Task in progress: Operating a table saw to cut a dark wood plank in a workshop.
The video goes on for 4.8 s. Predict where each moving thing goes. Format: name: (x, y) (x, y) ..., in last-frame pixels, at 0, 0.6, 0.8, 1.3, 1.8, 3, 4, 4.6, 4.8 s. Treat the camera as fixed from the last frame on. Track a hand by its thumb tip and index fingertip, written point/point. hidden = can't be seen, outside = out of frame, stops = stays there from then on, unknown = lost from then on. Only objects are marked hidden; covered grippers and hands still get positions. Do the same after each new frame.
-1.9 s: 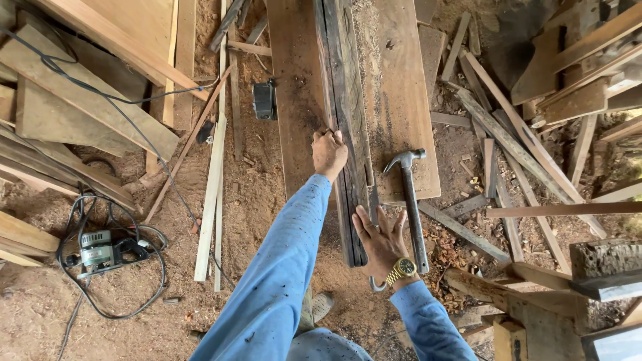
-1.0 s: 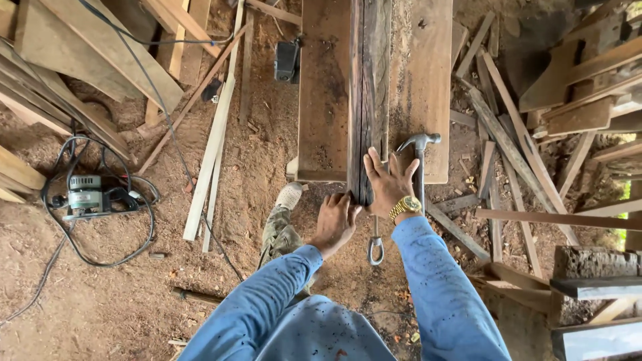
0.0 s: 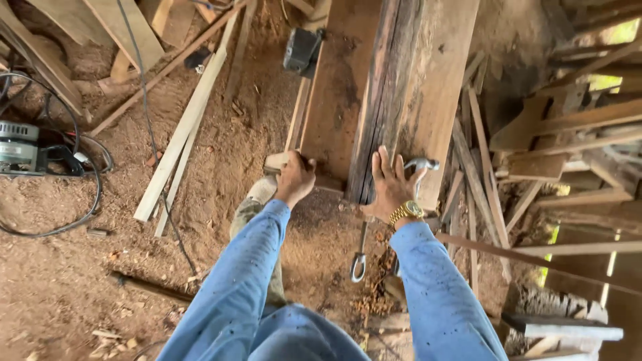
thick dark striped wood plank: (386, 95) (386, 83) (386, 80) (394, 78) (393, 69) (403, 44) (405, 25) (406, 12) (411, 8)
left hand: (313, 159)/(300, 159) (309, 165)/(301, 169) (308, 166)/(300, 169) (310, 164)/(300, 166) (308, 164)/(300, 167) (308, 167)/(300, 169) (307, 167)/(300, 168) (305, 170)/(298, 174) (305, 172)/(297, 176)
right hand: (361, 212)/(377, 153) (360, 198)/(379, 136) (360, 193)/(380, 131) (368, 174)/(390, 112) (372, 158)/(392, 94) (383, 124)/(405, 57) (388, 103)/(409, 35) (390, 89)/(411, 21) (397, 83)/(417, 14)

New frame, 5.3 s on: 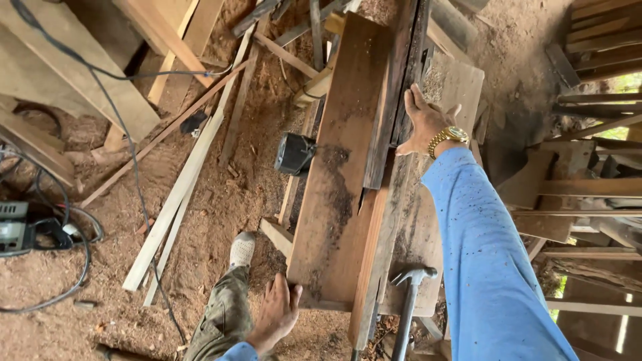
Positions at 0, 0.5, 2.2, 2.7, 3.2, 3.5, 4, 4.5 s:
thick dark striped wood plank: (410, 65) (416, 60) (443, 94) (525, 200) outside outside outside hidden
thin dark striped wood slat: hidden hidden (207, 237) hidden hidden hidden (213, 325) outside
left hand: (299, 288)/(291, 289) (368, 146)/(350, 145) (178, 303)/(170, 304) unknown
right hand: (397, 157)/(408, 91) (401, 157)/(408, 88) (461, 134)/(461, 144) (533, 244)/(516, 240) outside outside outside outside

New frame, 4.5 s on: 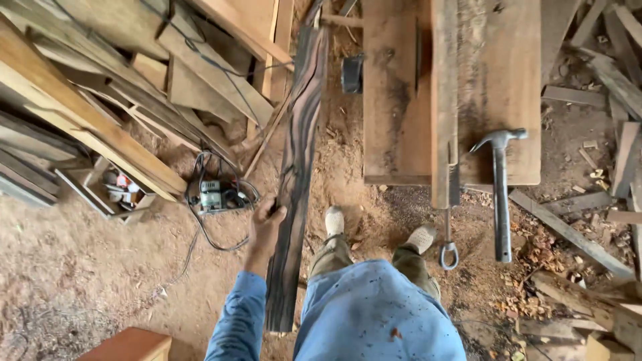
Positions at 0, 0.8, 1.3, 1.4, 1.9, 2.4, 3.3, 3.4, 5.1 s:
thin dark striped wood slat: (298, 175) (285, 206) (276, 218) (275, 222) (288, 193) (307, 168) hidden hidden outside
left hand: (285, 207)/(285, 199) (273, 244)/(276, 251) (272, 257)/(276, 246) (272, 263)/(278, 252) (278, 258)/(284, 253) (297, 246)/(303, 238) unknown
right hand: outside/(637, 348) (471, 294)/(468, 288) (440, 305)/(438, 290) (436, 306)/(434, 293) (412, 298)/(410, 283) (408, 291)/(405, 279) (461, 289)/(433, 268) (464, 308)/(451, 284) outside

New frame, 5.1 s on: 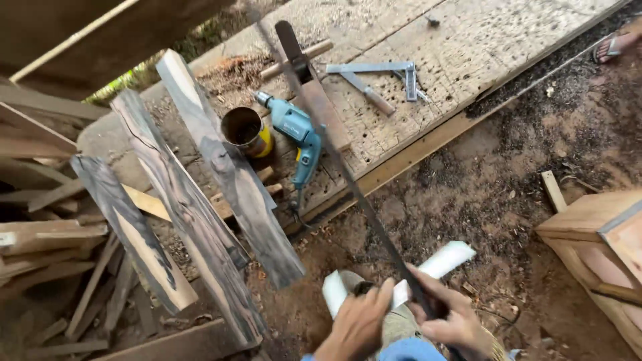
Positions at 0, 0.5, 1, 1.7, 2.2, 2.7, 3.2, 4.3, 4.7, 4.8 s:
thin dark striped wood slat: (343, 170) (275, 212) (275, 217) (279, 218) (280, 215) (245, 193) (250, 141) stops
dark grey wood plank with pale patch: (229, 170) (229, 170) (229, 170) (229, 170) (229, 170) (229, 170) (229, 170) (273, 141) (278, 166) (278, 185)
silver metal try square: (411, 283) outside outside (272, 358) (267, 355) (214, 335) (165, 300) (393, 108) (383, 103) (383, 103)
left hand: (385, 310)/(381, 286) outside/(243, 358) outside/(264, 341) outside/(265, 337) outside/(261, 337) outside/(223, 343) (207, 324)/(218, 318) (333, 229)/(282, 222) (311, 273)/(289, 250) (301, 297)/(292, 269)
right hand: (426, 326)/(415, 269) (341, 315)/(331, 278) (345, 294)/(332, 277) (345, 298)/(332, 278) (342, 303)/(332, 277) (305, 304)/(300, 258) (265, 220)/(265, 202) (404, 147)/(409, 130) (354, 194)/(349, 193) (332, 188)/(317, 197)

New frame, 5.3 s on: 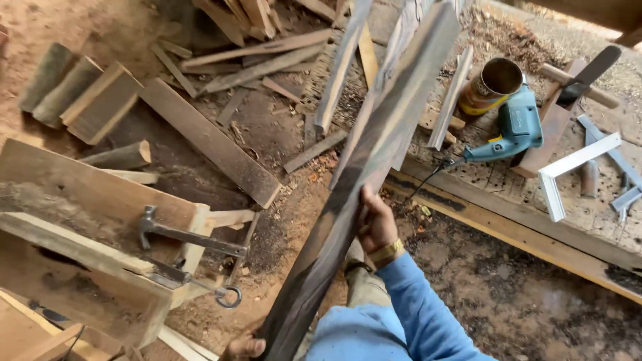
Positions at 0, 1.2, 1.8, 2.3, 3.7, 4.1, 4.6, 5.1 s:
dark grey wood plank with pale patch: (353, 191) outside (258, 348) (242, 339) (240, 332) (235, 334) (226, 336) (211, 334)
left hand: (264, 342)/(276, 314) outside outside/(244, 352) (185, 329)/(171, 339) (168, 322)/(151, 341) (165, 319)/(144, 341) (160, 316)/(134, 339) (154, 313)/(128, 336)
right hand: (370, 189)/(352, 186) outside outside outside (349, 346)/(357, 344) (341, 348)/(350, 344) (322, 354)/(336, 349) (308, 333)/(318, 335)

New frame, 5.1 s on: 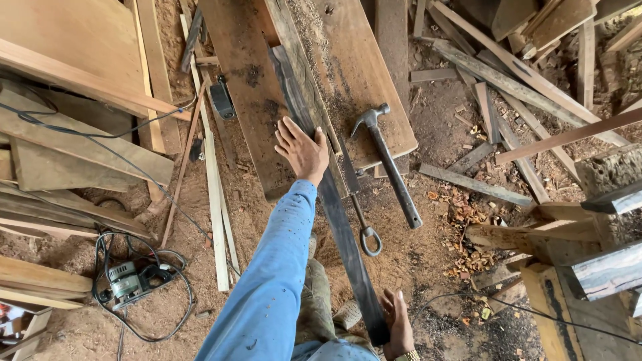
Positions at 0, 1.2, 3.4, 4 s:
dark grey wood plank with pale patch: (329, 196) (326, 187) (321, 169) (320, 161)
left hand: (319, 129)/(284, 118) (316, 115)/(282, 103) (314, 89)/(282, 77) (313, 82)/(280, 69)
right hand: (403, 292)/(386, 291) (397, 283)/(387, 282) (365, 313)/(355, 324) (369, 303)/(358, 319)

